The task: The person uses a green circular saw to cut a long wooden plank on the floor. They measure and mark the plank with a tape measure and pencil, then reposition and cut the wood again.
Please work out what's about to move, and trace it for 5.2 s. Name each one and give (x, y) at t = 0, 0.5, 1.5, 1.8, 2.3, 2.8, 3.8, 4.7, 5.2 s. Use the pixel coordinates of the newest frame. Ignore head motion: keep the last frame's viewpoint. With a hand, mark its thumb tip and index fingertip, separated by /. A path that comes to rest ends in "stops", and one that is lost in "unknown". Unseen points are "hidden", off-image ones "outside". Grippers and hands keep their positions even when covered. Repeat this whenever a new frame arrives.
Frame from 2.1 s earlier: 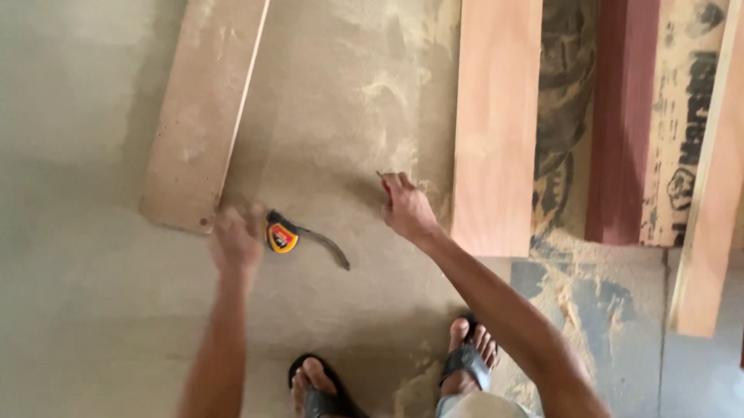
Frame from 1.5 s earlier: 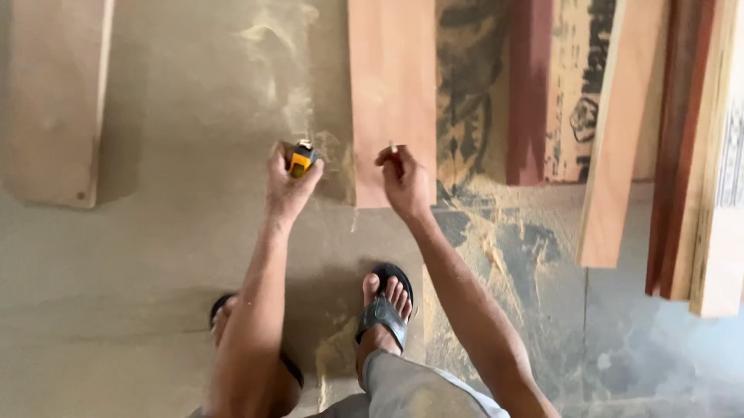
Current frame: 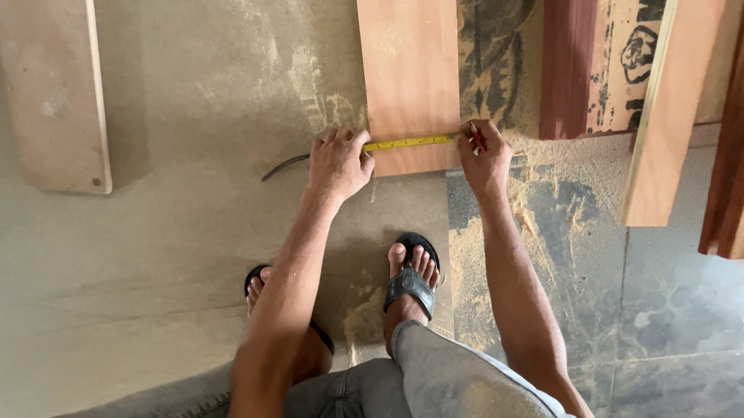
red pencil: (478, 138) (465, 128) (469, 156) (479, 173) (455, 158) (440, 158) stops
right hand: (466, 138)/(468, 127) (471, 131)/(471, 104) (460, 138)/(464, 129) (467, 135)/(447, 125) (434, 154)/(429, 148) (423, 157)/(419, 147) stops

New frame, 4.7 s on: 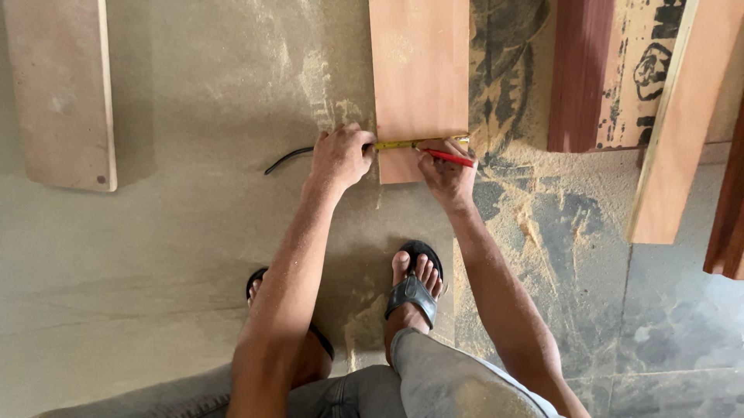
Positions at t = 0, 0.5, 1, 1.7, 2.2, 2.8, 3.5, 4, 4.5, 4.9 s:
yellow and black tape measure: (362, 150) (361, 148) (359, 147) (359, 151) (400, 164) (463, 164) (491, 148) (489, 148) (425, 164) (256, 181)
red pencil: (446, 156) (448, 155) (446, 154) (447, 157) (429, 176) (494, 157) (528, 133) (528, 131) (472, 148) (284, 165)
left hand: (373, 149)/(372, 143) (373, 147)/(373, 141) (373, 148)/(372, 142) (373, 148)/(373, 142) (384, 131)/(399, 140) (377, 164)/(375, 174) (377, 156)/(367, 163) (376, 155)/(370, 160) (372, 140)/(366, 150) (227, 124)/(237, 128)
right hand: (428, 153)/(424, 145) (429, 151)/(425, 143) (430, 155)/(422, 148) (430, 155)/(425, 151) (404, 168)/(415, 142) (473, 152)/(481, 135) (501, 128)/(510, 115) (501, 127)/(510, 114) (442, 148)/(447, 132) (256, 161)/(267, 136)

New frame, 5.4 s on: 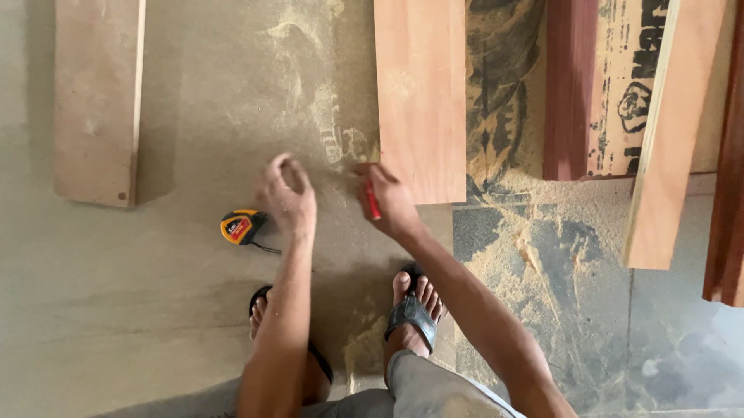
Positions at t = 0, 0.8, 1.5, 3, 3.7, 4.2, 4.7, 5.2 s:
red pencil: (372, 199) (604, 132) (500, 117) (481, 33) (485, 84) (480, 124) (484, 122) (430, 111)
long narrow wooden plank: (674, 134) (722, 47) outside outside outside outside outside outside
left hand: (294, 165)/(288, 159) (396, 135)/(386, 110) (461, 100)/(459, 120) (348, 58)/(326, 75) (409, 90)/(389, 51) (411, 126)/(395, 86) (413, 124)/(398, 84) (311, 134)/(260, 117)
right hand: (363, 186)/(359, 173) (600, 118)/(663, 108) (481, 100)/(491, 99) (456, 24)/outside (461, 70)/(484, 80) (462, 102)/(491, 95) (464, 107)/(497, 96) (414, 97)/(429, 68)

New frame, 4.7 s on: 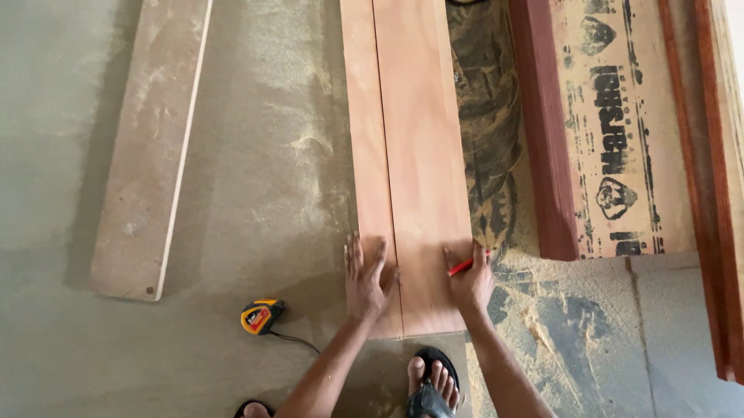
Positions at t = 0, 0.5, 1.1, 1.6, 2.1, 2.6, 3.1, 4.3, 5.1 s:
yellow and black tape measure: (262, 316) (262, 316) (270, 283) hidden hidden hidden hidden hidden hidden
red pencil: (466, 264) (413, 263) (329, 274) hidden hidden hidden hidden outside outside
long narrow wooden plank: (370, 163) outside stops
left hand: (399, 270)/(382, 237) (301, 283)/(253, 271) (315, 279)/(292, 268) unknown
right hand: (446, 251)/(475, 239) (397, 249)/(409, 227) (304, 280)/(304, 246) unknown

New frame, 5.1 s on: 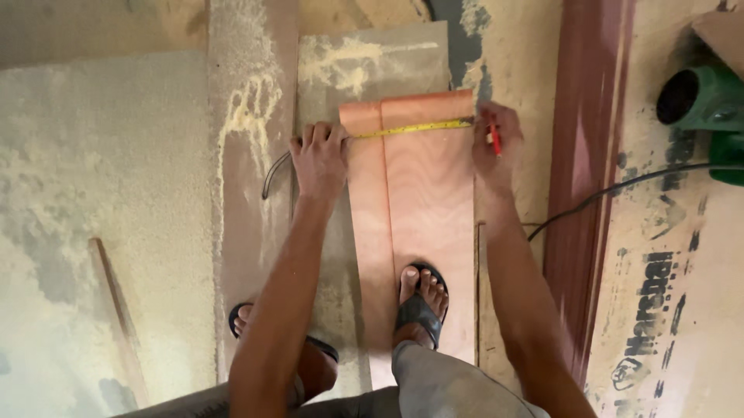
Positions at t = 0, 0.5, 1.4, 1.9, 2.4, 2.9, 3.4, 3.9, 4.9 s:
yellow and black tape measure: (334, 143) (332, 137) (332, 128) stops
red pencil: (495, 138) (481, 134) (449, 116) stops
left hand: (344, 143)/(340, 134) (347, 133)/(343, 130) (346, 124)/(342, 120) stops
right hand: (485, 120)/(485, 108) (469, 119)/(465, 109) (426, 120)/(423, 114) stops

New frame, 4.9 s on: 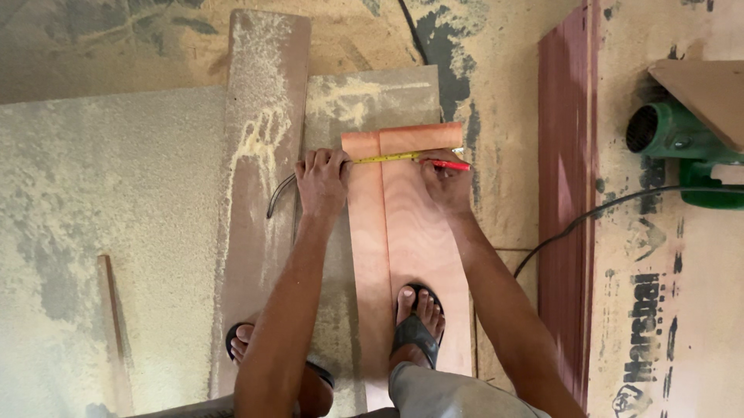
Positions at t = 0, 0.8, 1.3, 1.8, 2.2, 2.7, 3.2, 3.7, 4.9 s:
yellow and black tape measure: (335, 166) (334, 166) (334, 169) (332, 171) (330, 169) (331, 173) (336, 198) (253, 207) outside
red pencil: (448, 164) (446, 165) (444, 169) (443, 170) (442, 168) (444, 166) (422, 186) (268, 218) (264, 408)
left hand: (350, 164)/(344, 160) (349, 165)/(344, 161) (348, 166)/(343, 163) (348, 167)/(341, 162) (344, 163)/(338, 157) (340, 160)/(338, 163) (337, 165)/(319, 149) (277, 187)/(235, 183) (505, 358)/(523, 321)
right hand: (427, 163)/(423, 159) (426, 165)/(422, 164) (425, 167)/(421, 165) (426, 169)/(421, 167) (426, 166)/(421, 162) (426, 160)/(424, 156) (415, 173)/(408, 158) (282, 202)/(274, 180) (580, 305)/(597, 264)

